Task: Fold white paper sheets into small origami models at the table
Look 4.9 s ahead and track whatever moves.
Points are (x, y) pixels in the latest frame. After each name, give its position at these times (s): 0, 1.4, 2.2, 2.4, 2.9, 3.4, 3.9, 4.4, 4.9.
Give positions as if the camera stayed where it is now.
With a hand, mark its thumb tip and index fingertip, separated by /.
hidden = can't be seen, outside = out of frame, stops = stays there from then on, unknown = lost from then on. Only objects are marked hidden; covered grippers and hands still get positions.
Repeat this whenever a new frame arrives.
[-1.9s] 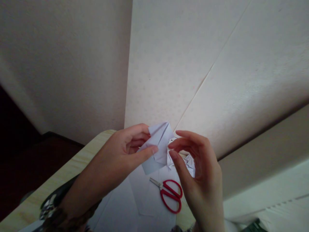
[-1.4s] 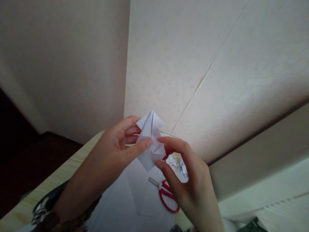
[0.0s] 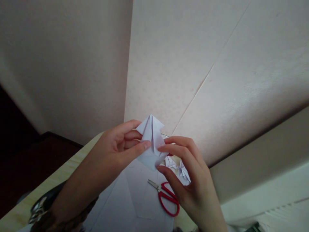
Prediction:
folded white paper origami model: (153, 142) (157, 140) (159, 137) (158, 138) (160, 137) (165, 137) (166, 134) (164, 133) (162, 134)
left hand: (153, 146)/(158, 131) (161, 163)/(158, 123) (159, 167)/(161, 129) (159, 161)/(161, 132) (160, 159)/(163, 130) (159, 153)/(162, 125) (160, 162)/(164, 130) (161, 158)/(163, 129) (159, 159)/(156, 127)
right hand: (162, 166)/(158, 153) (170, 163)/(162, 166) (171, 162)/(163, 161) (169, 164)/(163, 152) (170, 163)/(171, 143) (179, 160)/(171, 147) (179, 154)/(172, 159) (172, 152)/(174, 151) (172, 154)/(175, 149)

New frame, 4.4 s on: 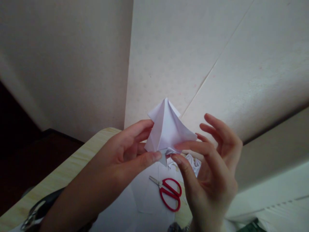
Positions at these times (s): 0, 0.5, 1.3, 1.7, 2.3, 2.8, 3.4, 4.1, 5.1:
folded white paper origami model: (168, 131) (165, 131) (171, 137) (172, 138) (168, 132) (173, 138) (170, 147) (169, 152) (170, 155)
left hand: (164, 156)/(166, 127) (162, 157)/(158, 124) (166, 153)/(170, 151) (165, 152)/(171, 149) (161, 145)/(166, 138) (170, 157)/(168, 128) (164, 163)/(170, 133) (167, 158)/(175, 145) (165, 163)/(172, 144)
right hand: (175, 150)/(178, 149) (175, 152)/(179, 147) (167, 153)/(169, 153) (170, 151)/(167, 156) (173, 162)/(171, 144) (170, 154)/(174, 148) (175, 154)/(177, 148) (173, 157)/(173, 162) (170, 161)/(173, 164)

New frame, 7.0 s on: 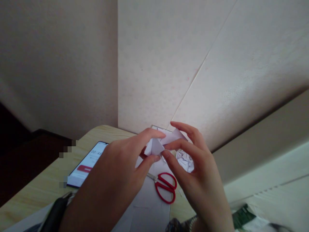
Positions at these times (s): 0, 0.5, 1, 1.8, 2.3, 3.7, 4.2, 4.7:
folded white paper origami model: (163, 142) (163, 141) (164, 141) (166, 141) (164, 162) (156, 168) (158, 169) (159, 170)
left hand: (155, 151)/(164, 138) (154, 148)/(163, 137) (156, 149)/(165, 137) (154, 149)/(162, 128) (150, 156)/(163, 136) (159, 155)/(171, 150) (163, 155)/(172, 149) (164, 160)/(173, 150)
right hand: (165, 151)/(162, 154) (165, 151)/(163, 156) (165, 148)/(162, 152) (168, 151)/(167, 157) (173, 153)/(165, 147) (168, 164)/(169, 171) (171, 163)/(169, 176) (171, 162)/(173, 177)

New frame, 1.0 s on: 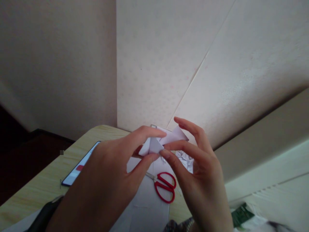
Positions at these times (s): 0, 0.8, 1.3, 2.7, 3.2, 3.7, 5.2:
folded white paper origami model: (162, 141) (164, 141) (162, 162) (154, 168) (155, 169) (156, 170) (161, 167)
left hand: (154, 149)/(163, 137) (152, 149)/(161, 127) (148, 156)/(162, 135) (157, 155)/(169, 150) (160, 155)/(170, 148) (161, 159)/(171, 150) (163, 165)/(179, 149)
right hand: (163, 148)/(160, 152) (166, 151)/(165, 156) (171, 153)/(163, 146) (166, 164)/(166, 171) (169, 163)/(167, 176) (169, 162)/(171, 177) (178, 163)/(184, 175)

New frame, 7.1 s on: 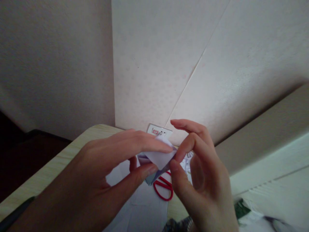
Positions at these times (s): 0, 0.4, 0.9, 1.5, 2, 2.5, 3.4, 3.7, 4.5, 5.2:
folded white paper origami model: (158, 160) (158, 159) (159, 161) (162, 164) (162, 167) (163, 153) (163, 150) (165, 152) (169, 153) (161, 166)
left hand: (155, 161)/(171, 149) (152, 161)/(170, 151) (156, 161)/(173, 143) (157, 161)/(178, 153) (164, 170)/(177, 142) (161, 167)/(168, 134) (149, 155)/(169, 140) (149, 157)/(167, 140) (155, 158)/(155, 169) (160, 167)/(172, 150)
right hand: (172, 165)/(175, 170) (173, 163)/(174, 166) (170, 155)/(172, 165) (172, 156)/(181, 147) (170, 154)/(176, 142) (181, 139)/(184, 133) (179, 140)/(184, 132) (181, 140)/(185, 134) (181, 141)/(188, 136) (166, 151)/(179, 134)

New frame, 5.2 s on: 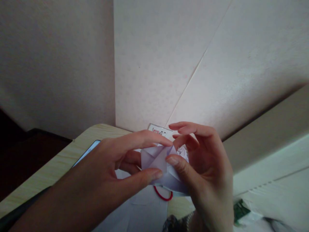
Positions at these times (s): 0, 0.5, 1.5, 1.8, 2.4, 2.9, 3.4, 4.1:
folded white paper origami model: (163, 166) (163, 152) (162, 156) (162, 157) (164, 156) stops
left hand: (162, 166)/(174, 150) (155, 149)/(165, 136) (158, 160)/(167, 138) (155, 163)/(166, 141) (156, 159)/(170, 140) (155, 159)/(171, 138) (152, 161)/(170, 143) (153, 162)/(170, 134)
right hand: (168, 151)/(181, 133) (165, 167)/(158, 168) (168, 165)/(164, 175) (167, 165)/(166, 178) (167, 164)/(165, 175) (166, 164)/(165, 175) (169, 163)/(164, 175) (167, 162)/(162, 174)

